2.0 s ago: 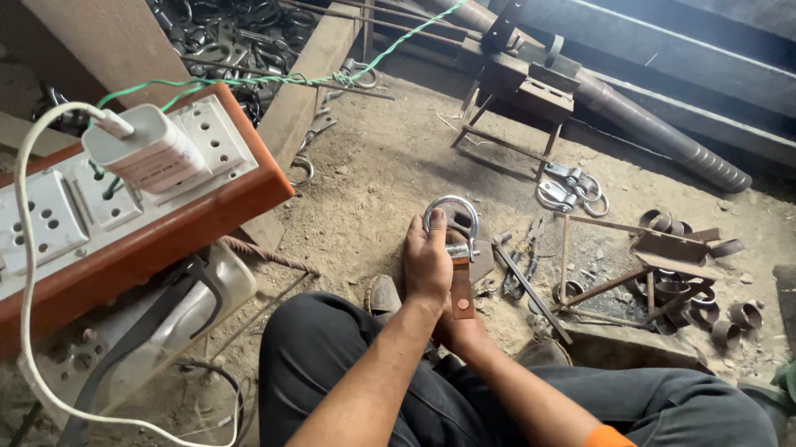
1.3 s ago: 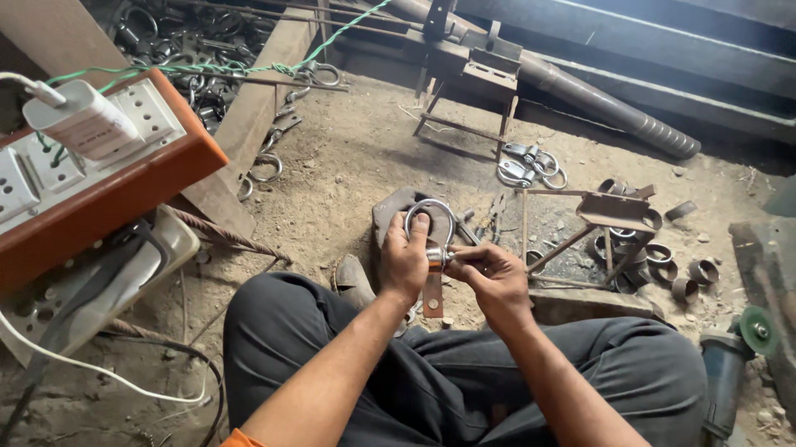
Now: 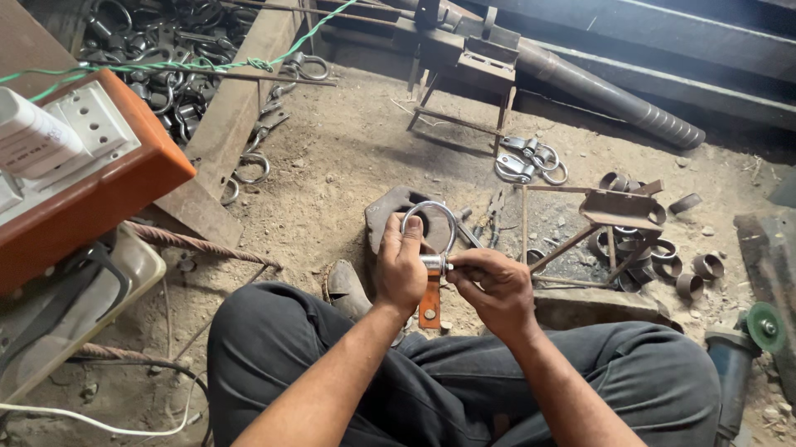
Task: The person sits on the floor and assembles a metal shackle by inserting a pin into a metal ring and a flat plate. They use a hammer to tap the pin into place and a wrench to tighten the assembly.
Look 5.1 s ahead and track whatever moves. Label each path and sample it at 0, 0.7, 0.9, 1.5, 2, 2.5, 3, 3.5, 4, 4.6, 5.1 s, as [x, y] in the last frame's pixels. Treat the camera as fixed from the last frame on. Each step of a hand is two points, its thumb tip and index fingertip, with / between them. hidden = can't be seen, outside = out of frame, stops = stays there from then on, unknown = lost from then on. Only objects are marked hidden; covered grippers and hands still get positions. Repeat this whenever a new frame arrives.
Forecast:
steel shackle with pin and flat plate: [430, 258] [432, 262] [433, 262] [435, 266] [433, 267] [435, 264] [437, 265] [437, 267] [435, 264] [429, 251] [403, 244]
small steel nut: [448, 266] [451, 270] [451, 270] [452, 277] [451, 276] hidden hidden hidden hidden [444, 261] [410, 246]
left hand: [412, 219]/[422, 229] [412, 222]/[423, 231] [413, 222]/[424, 232] [417, 223]/[428, 234] [416, 223]/[426, 237] [419, 226]/[427, 237] [421, 226]/[429, 238] [420, 225]/[430, 237] [418, 223]/[427, 233] [406, 208]/[416, 218] [388, 214]/[389, 223]
right hand: [453, 276]/[452, 260] [457, 265]/[453, 277] [455, 268]/[452, 285] [453, 271]/[456, 287] [455, 274]/[455, 276] [453, 264]/[451, 293] [454, 270]/[455, 297] [455, 268]/[453, 284] [455, 275]/[458, 289] [455, 275]/[454, 275] [451, 329]/[440, 307]

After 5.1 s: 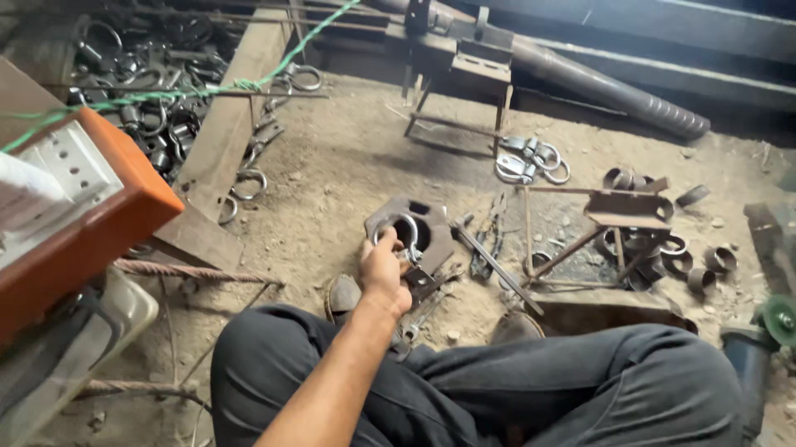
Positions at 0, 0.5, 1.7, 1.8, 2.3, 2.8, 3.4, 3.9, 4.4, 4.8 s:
steel shackle with pin and flat plate: [405, 255] [413, 251] [418, 265] [418, 274] [414, 274] [418, 276] [423, 276] [433, 281] [416, 272] [418, 275]
dark steel wrench: [439, 282] [450, 280] [448, 271] [450, 281] [434, 305] [450, 330] [457, 303] [463, 306] [446, 304] [454, 299]
left hand: [389, 225]/[391, 233] [386, 209]/[399, 217] [396, 224]/[410, 243] [402, 230]/[416, 250] [377, 228]/[396, 240] [392, 232]/[405, 262] [390, 220]/[397, 258] [412, 237]/[429, 251] [381, 238]/[388, 256] [367, 210]/[391, 253]
right hand: [455, 343]/[443, 321] [462, 304]/[452, 286] [461, 286]/[452, 284] [460, 290]/[451, 282] [440, 314]/[426, 317] [456, 322]/[435, 306] [463, 311]/[455, 292] [466, 311]/[459, 296] [446, 309]/[444, 293] [446, 308]/[447, 274]

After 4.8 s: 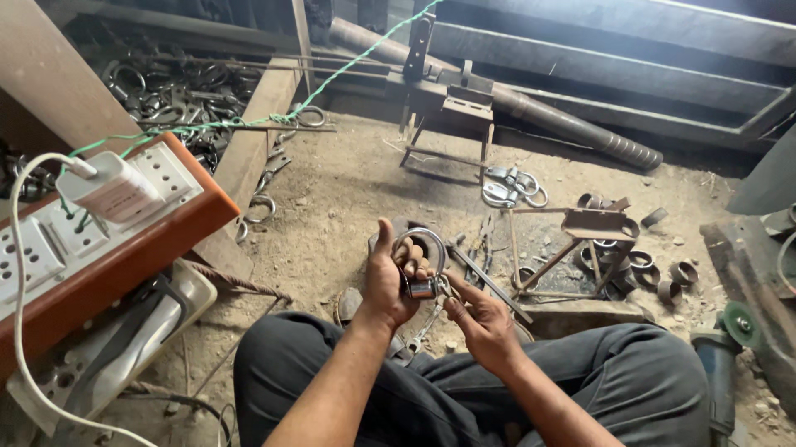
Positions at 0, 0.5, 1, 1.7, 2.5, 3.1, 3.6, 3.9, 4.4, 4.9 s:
steel shackle with pin and flat plate: [422, 272] [417, 279] [422, 280] [420, 280] [433, 270] [435, 288] [426, 285] [417, 284] [462, 292] [497, 271]
dark steel wrench: [451, 297] [441, 304] [455, 295] [447, 304] [461, 331] [466, 305] [450, 313] [441, 310] [482, 313] [516, 269]
left hand: [378, 218]/[398, 253] [384, 233]/[392, 271] [387, 230]/[396, 257] [384, 233]/[390, 266] [430, 266]/[433, 290] [406, 232]/[407, 265] [389, 234]/[398, 267] [377, 238]/[389, 272] [439, 247]/[456, 269] [450, 307]/[440, 312]
right hand: [445, 303]/[444, 275] [443, 307]/[432, 298] [457, 305]/[452, 292] [447, 309]/[441, 299] [462, 307]/[448, 317] [461, 308]/[464, 303] [450, 310]/[453, 336] [444, 307]/[437, 328] [464, 300]/[457, 294] [505, 276]/[494, 269]

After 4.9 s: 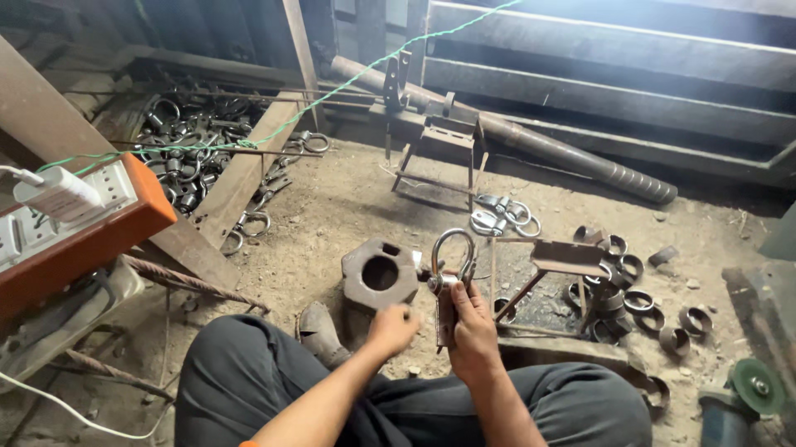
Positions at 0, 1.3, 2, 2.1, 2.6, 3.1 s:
steel shackle with pin and flat plate: [450, 281] [472, 269] [429, 286] [416, 290] [390, 298] [391, 302]
dark steel wrench: [470, 281] [496, 273] [454, 285] [448, 287] [417, 296] [412, 318]
silver open-ended wrench: hidden [444, 271] [406, 298] [398, 317] [401, 344] [396, 362]
left hand: [422, 316]/[414, 321] [437, 278]/[453, 262] [398, 275]/[435, 274] [381, 271]/[429, 266] [375, 265]/[393, 278] [390, 275]/[406, 283]
right hand: [458, 286]/[449, 278] [481, 274]/[472, 261] [435, 296]/[426, 280] [420, 298]/[416, 284] [416, 311]/[414, 291] [404, 321]/[408, 312]

